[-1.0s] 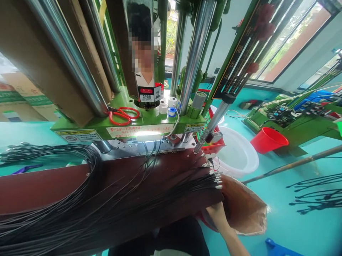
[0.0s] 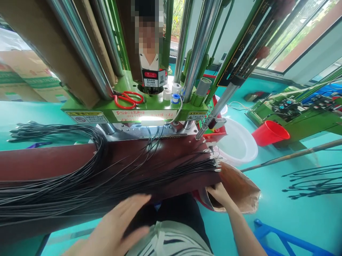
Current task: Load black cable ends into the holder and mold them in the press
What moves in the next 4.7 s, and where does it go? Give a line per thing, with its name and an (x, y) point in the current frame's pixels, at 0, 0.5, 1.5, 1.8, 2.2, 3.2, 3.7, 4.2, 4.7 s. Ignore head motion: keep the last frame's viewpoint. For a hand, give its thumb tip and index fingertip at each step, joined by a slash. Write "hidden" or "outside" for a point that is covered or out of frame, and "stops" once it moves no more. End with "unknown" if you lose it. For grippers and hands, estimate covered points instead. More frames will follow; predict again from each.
small bunch of black cables with metal plugs: hidden hidden (210, 159) (186, 194) (181, 182) (182, 187) (161, 167) (174, 172) (186, 176)
right hand: (208, 185)/(205, 179) (214, 205)/(205, 192) (222, 147)/(217, 142) (182, 189)/(168, 193) (179, 154)/(167, 149) (166, 181)/(155, 170) (184, 140)/(179, 137) (195, 169)/(189, 161) (198, 169)/(192, 160)

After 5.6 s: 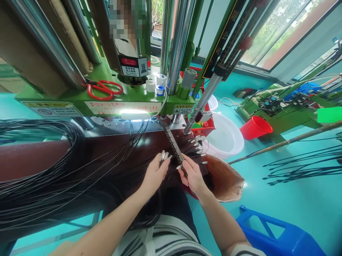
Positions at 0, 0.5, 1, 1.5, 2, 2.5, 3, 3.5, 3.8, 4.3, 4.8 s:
slotted metal holder bar: (174, 145) (168, 146) (171, 146) (167, 148) (166, 149) (165, 149) (168, 145) (165, 150) (165, 149) (165, 149) (162, 152)
small bunch of black cables with metal plugs: (166, 168) (163, 167) (161, 166) (161, 168) (158, 171) (157, 172) (157, 170) (160, 171) (160, 168) (159, 168) (157, 170)
right hand: (183, 160)/(178, 153) (179, 163)/(175, 155) (181, 161)/(176, 154) (179, 165)/(174, 156) (180, 165)/(174, 158) (178, 167)/(173, 158) (181, 163)/(176, 155) (180, 165)/(174, 158) stops

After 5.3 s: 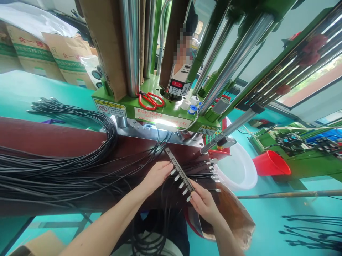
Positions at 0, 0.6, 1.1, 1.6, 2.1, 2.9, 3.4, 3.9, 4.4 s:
slotted metal holder bar: (180, 170) (181, 158) (164, 153) (162, 152) (162, 153) (162, 153) (166, 153) stops
small bunch of black cables: (159, 147) (159, 147) (159, 147) (159, 147) (159, 147) (159, 147) (159, 147) (164, 139) (165, 140)
small bunch of black cables with metal plugs: (171, 189) (177, 175) (168, 169) stops
left hand: (176, 164)/(168, 173) (168, 181)/(169, 177) (146, 147)/(145, 147) (144, 143)/(144, 145) (144, 144)/(143, 145) (144, 145)/(144, 145) (148, 135)/(148, 134) (168, 134)/(171, 135) (167, 135)/(170, 135)
right hand: (191, 192)/(185, 180) (193, 164)/(186, 159) (180, 151)/(176, 149) (183, 147)/(179, 148) (183, 147)/(179, 148) (183, 147)/(179, 148) (182, 139)/(178, 136) unknown

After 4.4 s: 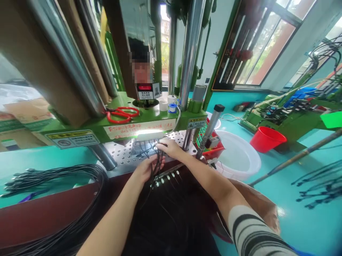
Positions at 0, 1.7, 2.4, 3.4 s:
slotted metal holder bar: (167, 172) (167, 172) (167, 172) (158, 178)
slotted metal holder bar: (151, 148) hidden (150, 145) (158, 164)
small bunch of black cables: (156, 164) (161, 166) (153, 225) (51, 179)
left hand: (158, 157)/(161, 156) (159, 152)/(165, 151) (160, 229)/(162, 241) (56, 169)/(55, 164)

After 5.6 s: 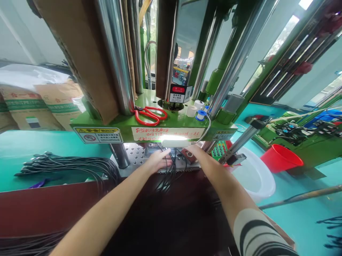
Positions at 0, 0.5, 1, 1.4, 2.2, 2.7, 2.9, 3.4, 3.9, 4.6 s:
small bunch of black cables with metal plugs: (169, 174) (180, 173) (180, 173) (178, 168) (172, 169) (173, 170) (172, 170) (172, 172) (171, 175) (172, 170)

